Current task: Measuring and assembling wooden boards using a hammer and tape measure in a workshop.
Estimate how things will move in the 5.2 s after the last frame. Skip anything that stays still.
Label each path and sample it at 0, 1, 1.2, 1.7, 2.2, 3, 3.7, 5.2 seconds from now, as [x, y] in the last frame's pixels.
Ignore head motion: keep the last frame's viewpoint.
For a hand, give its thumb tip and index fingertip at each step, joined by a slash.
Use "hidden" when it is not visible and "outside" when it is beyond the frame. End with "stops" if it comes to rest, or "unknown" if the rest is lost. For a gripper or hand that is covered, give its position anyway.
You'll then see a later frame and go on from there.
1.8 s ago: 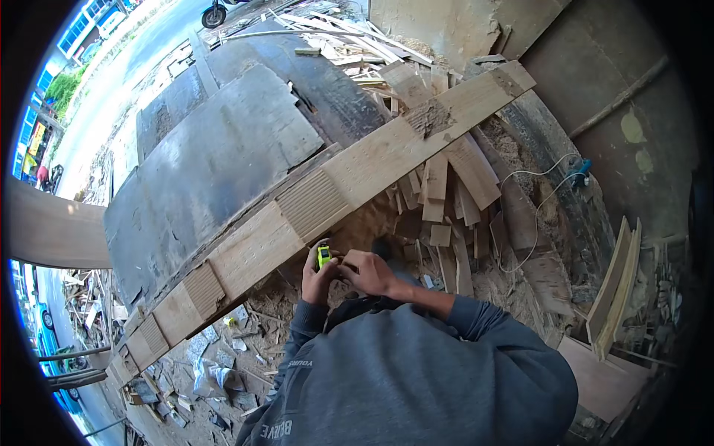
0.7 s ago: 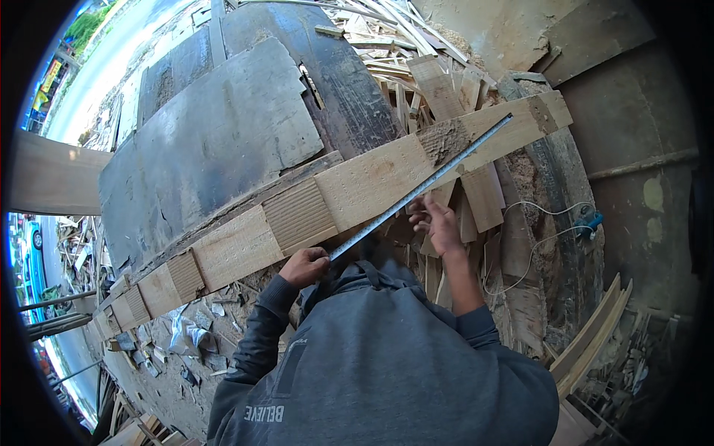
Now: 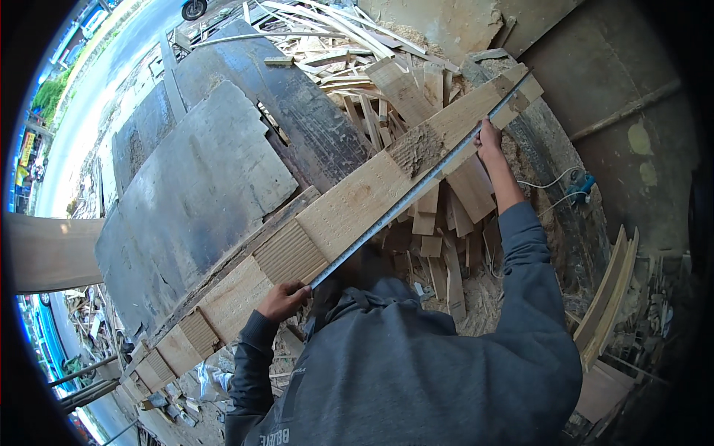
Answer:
yellow-green tape measure: [303, 290] [281, 266] [278, 265] [272, 266] [273, 261] [265, 249] [278, 238] [287, 228]
long wooden plank with cardboard patches: [292, 253] [292, 253] [292, 253] [292, 253] [292, 253] [292, 253] [303, 253] [315, 244]
left hand: [308, 287]/[307, 297] [284, 260]/[283, 272] [281, 260]/[282, 272] [275, 259]/[276, 272] [276, 254]/[276, 265] [269, 243]/[267, 252] [281, 232]/[278, 241] [295, 222]/[289, 229]
right hand: [486, 116]/[477, 124] [472, 105]/[467, 110] [469, 103]/[465, 109] [466, 103]/[461, 109] [468, 100]/[464, 106] [453, 162]/[448, 169] [459, 145]/[457, 158] [467, 142]/[460, 152]

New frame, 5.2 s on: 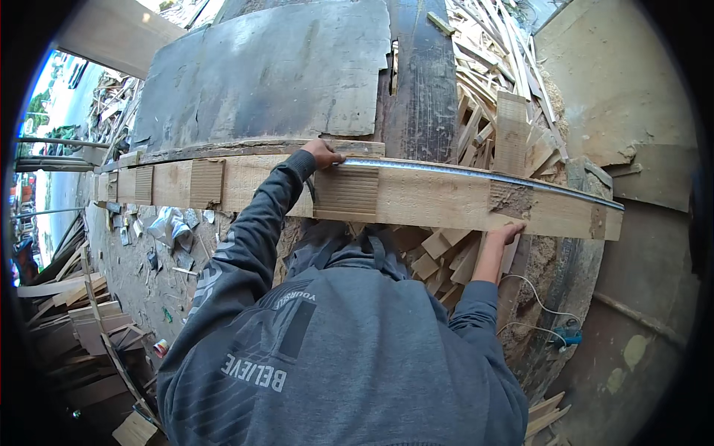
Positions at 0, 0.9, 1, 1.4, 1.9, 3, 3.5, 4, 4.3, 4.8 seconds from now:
yellow-green tape measure: [335, 159] [322, 159] [323, 159] [328, 157] [425, 220] [216, 218] hidden hidden hidden hidden
long wooden plank with cardboard patches: [346, 191] [335, 191] [336, 190] [341, 188] [212, 200] [212, 200] [212, 200] [212, 200] [241, 192] [266, 189]
left hand: [345, 160]/[335, 161] [332, 157]/[324, 159] [332, 158]/[323, 159] [336, 156]/[327, 157] [445, 230]/[431, 213] [209, 224]/[212, 217] [213, 197]/[215, 192] [218, 207]/[216, 201] [275, 153]/[261, 132] [280, 150]/[272, 136]
right hand: [526, 223]/[514, 224] [520, 221]/[506, 220] [520, 218]/[506, 220] [524, 218]/[512, 219] [563, 218]/[549, 206] [299, 224]/[298, 223] [295, 262]/[300, 256] [298, 253]/[304, 245] [300, 251]/[305, 244] [457, 250]/[459, 248]

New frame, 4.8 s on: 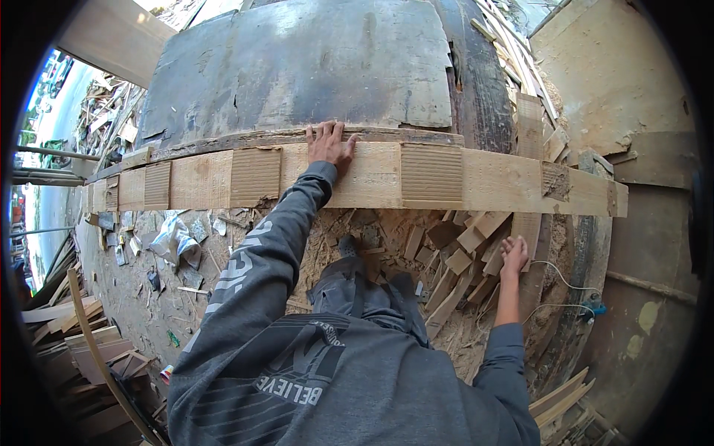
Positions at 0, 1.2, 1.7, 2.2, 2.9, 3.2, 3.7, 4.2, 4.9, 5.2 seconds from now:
long wooden plank with cardboard patches: [363, 175] [392, 174] [395, 177] [390, 176] [386, 176] [385, 174] [386, 178] [395, 176] stops
large gray sheet with wooden edge strip: [299, 64] [299, 64] [299, 64] [299, 64] [299, 64] [299, 64] [299, 64] [299, 64] [326, 54] [324, 52]
right hand: [519, 236]/[516, 235] [547, 195]/[534, 199] [547, 190]/[533, 194] [547, 193]/[532, 195] [545, 193]/[535, 194] [543, 188]/[531, 190] [541, 200]/[533, 200] [557, 201]/[542, 194] [548, 198]/[540, 191] [549, 196]/[540, 188]

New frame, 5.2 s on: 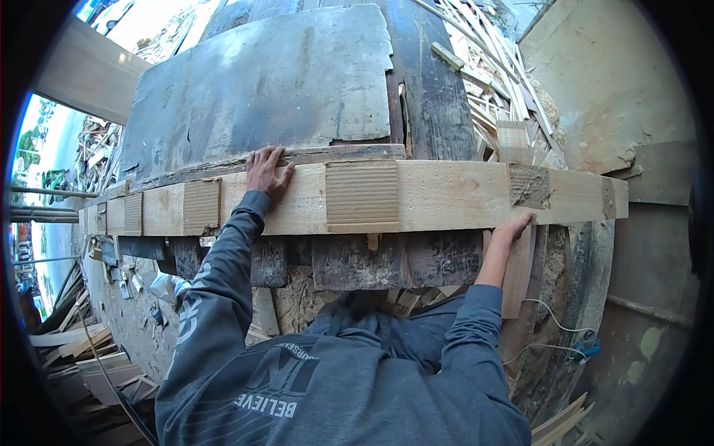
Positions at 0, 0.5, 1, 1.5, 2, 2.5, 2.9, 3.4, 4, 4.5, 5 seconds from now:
large gray sheet with wooden edge strip: [262, 87] [252, 93] stops
right hand: [532, 212]/[522, 206] [518, 213]/[512, 214] [513, 213]/[506, 213] [516, 213]/[510, 213] [515, 211]/[507, 215] [579, 261]/[575, 263] [582, 281]/[592, 279] [562, 280]/[573, 279] [365, 409]/[365, 411] [429, 345]/[429, 343] [528, 289]/[547, 274]

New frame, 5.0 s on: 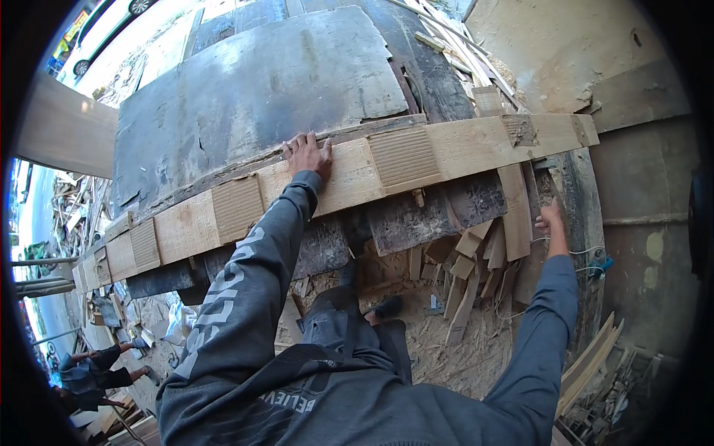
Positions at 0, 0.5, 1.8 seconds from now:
right hand: [545, 212]/[555, 198] [518, 178]/[521, 170] [570, 200]/[581, 188]

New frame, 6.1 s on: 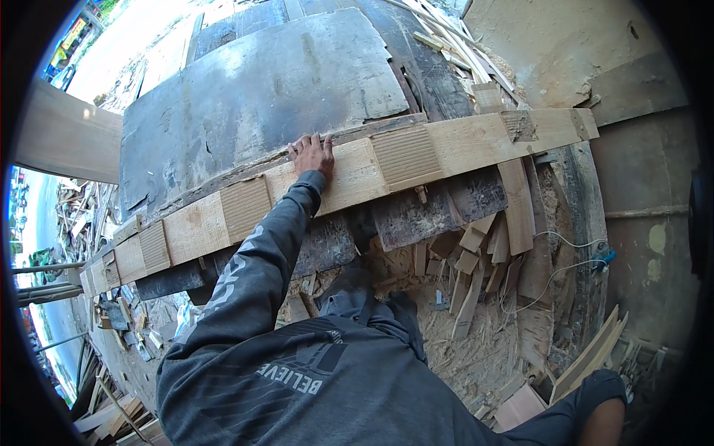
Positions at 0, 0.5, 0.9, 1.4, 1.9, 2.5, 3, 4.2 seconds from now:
long wooden plank with cardboard patches: [357, 172] [356, 173] [347, 175] [356, 170] [356, 171] [356, 172] [353, 176] [317, 188]
left hand: [329, 139]/[316, 135] [326, 140]/[316, 136] [320, 138]/[312, 136] [317, 138]/[312, 138] [315, 147]/[303, 138] [308, 154]/[291, 144] [310, 157]/[292, 145] [279, 155]/[268, 147]

